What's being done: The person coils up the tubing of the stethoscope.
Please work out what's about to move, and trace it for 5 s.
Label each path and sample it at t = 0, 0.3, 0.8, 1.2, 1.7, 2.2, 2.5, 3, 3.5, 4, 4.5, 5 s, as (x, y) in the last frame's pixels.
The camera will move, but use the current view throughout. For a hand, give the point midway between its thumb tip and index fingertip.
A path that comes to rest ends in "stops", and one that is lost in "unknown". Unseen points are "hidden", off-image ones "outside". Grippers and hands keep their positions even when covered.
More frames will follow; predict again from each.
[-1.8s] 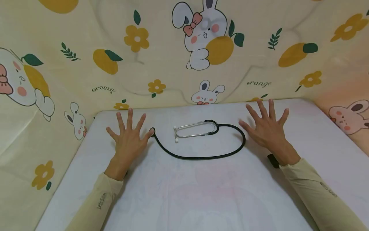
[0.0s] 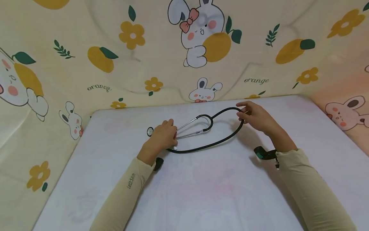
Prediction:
black and silver stethoscope: (202, 130) (204, 124) (206, 119) (207, 117) (210, 117) (213, 111) (208, 109) (204, 117) (197, 117) (202, 126) stops
left hand: (177, 140) (176, 128) (178, 118) (176, 107) (178, 110) (177, 112) (176, 110) (182, 112) (186, 111) (179, 111) (186, 109) (191, 118)
right hand: (239, 110) (244, 105) (249, 104) (249, 102) (253, 96) (258, 81) (242, 87) (207, 111) (191, 112) (190, 116) stops

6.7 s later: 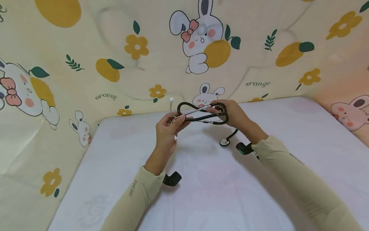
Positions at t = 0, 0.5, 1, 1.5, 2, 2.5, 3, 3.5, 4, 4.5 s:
black and silver stethoscope: (203, 116) (193, 111) (188, 113) (189, 117) (193, 120) (183, 111) (206, 120) (217, 139) (218, 140) (213, 120)
left hand: (187, 115) (176, 112) (174, 112) (171, 111) (173, 113) (171, 113) (192, 121) (206, 133) (202, 132) (190, 117)
right hand: (212, 110) (201, 128) (202, 136) (197, 146) (200, 138) (205, 140) (216, 113) (229, 98) (230, 100) (214, 117)

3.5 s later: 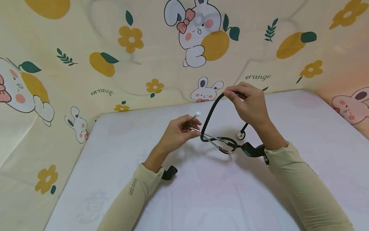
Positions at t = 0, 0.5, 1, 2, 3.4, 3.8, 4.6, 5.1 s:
black and silver stethoscope: (215, 135) (216, 136) (211, 116) (184, 104) (189, 113) (205, 125) (219, 135) (217, 131)
left hand: (204, 129) (200, 128) (187, 112) (165, 107) (175, 114) (190, 120) (199, 133) (196, 128)
right hand: (228, 93) (228, 95) (212, 113) (198, 136) (201, 132) (217, 111) (216, 109) (210, 118)

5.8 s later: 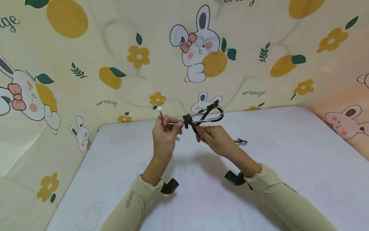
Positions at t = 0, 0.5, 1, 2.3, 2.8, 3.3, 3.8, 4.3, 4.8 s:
black and silver stethoscope: (198, 118) (202, 121) (186, 115) (184, 118) (193, 122) (208, 133) (215, 142) (214, 139) (199, 114)
left hand: (180, 124) (184, 126) (171, 121) (171, 121) (180, 123) (194, 133) (200, 142) (194, 134) (182, 122)
right hand: (201, 134) (205, 133) (192, 138) (195, 140) (209, 123) (215, 117) (215, 120) (211, 124) (205, 126)

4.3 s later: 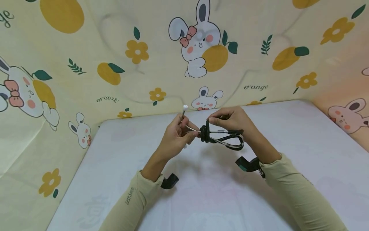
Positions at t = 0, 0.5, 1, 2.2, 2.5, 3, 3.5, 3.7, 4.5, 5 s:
black and silver stethoscope: (214, 135) (200, 111) (180, 103) (195, 120) (202, 126) (208, 132) (210, 136) (208, 132) (190, 101) (195, 104)
left hand: (195, 130) (182, 119) (164, 113) (182, 122) (189, 125) (196, 128) (198, 133) (193, 128) (175, 111) (181, 114)
right hand: (212, 120) (206, 122) (201, 127) (210, 121) (214, 118) (217, 117) (218, 119) (218, 117) (211, 118) (212, 115)

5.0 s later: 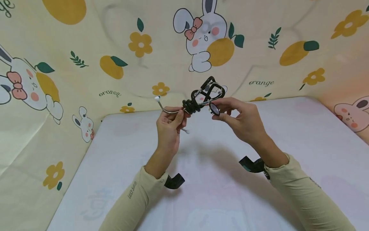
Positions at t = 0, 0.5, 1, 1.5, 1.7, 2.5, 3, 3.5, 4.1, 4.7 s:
black and silver stethoscope: (199, 99) (205, 106) (211, 113) (210, 111) (208, 110) (210, 111) (207, 109) (204, 110) (203, 111) (204, 115)
left hand: (185, 110) (192, 114) (198, 119) (195, 117) (194, 116) (196, 117) (194, 116) (187, 110) (186, 111) (188, 118)
right hand: (217, 111) (227, 99) (233, 103) (233, 100) (232, 99) (230, 99) (230, 97) (234, 94) (222, 111) (221, 116)

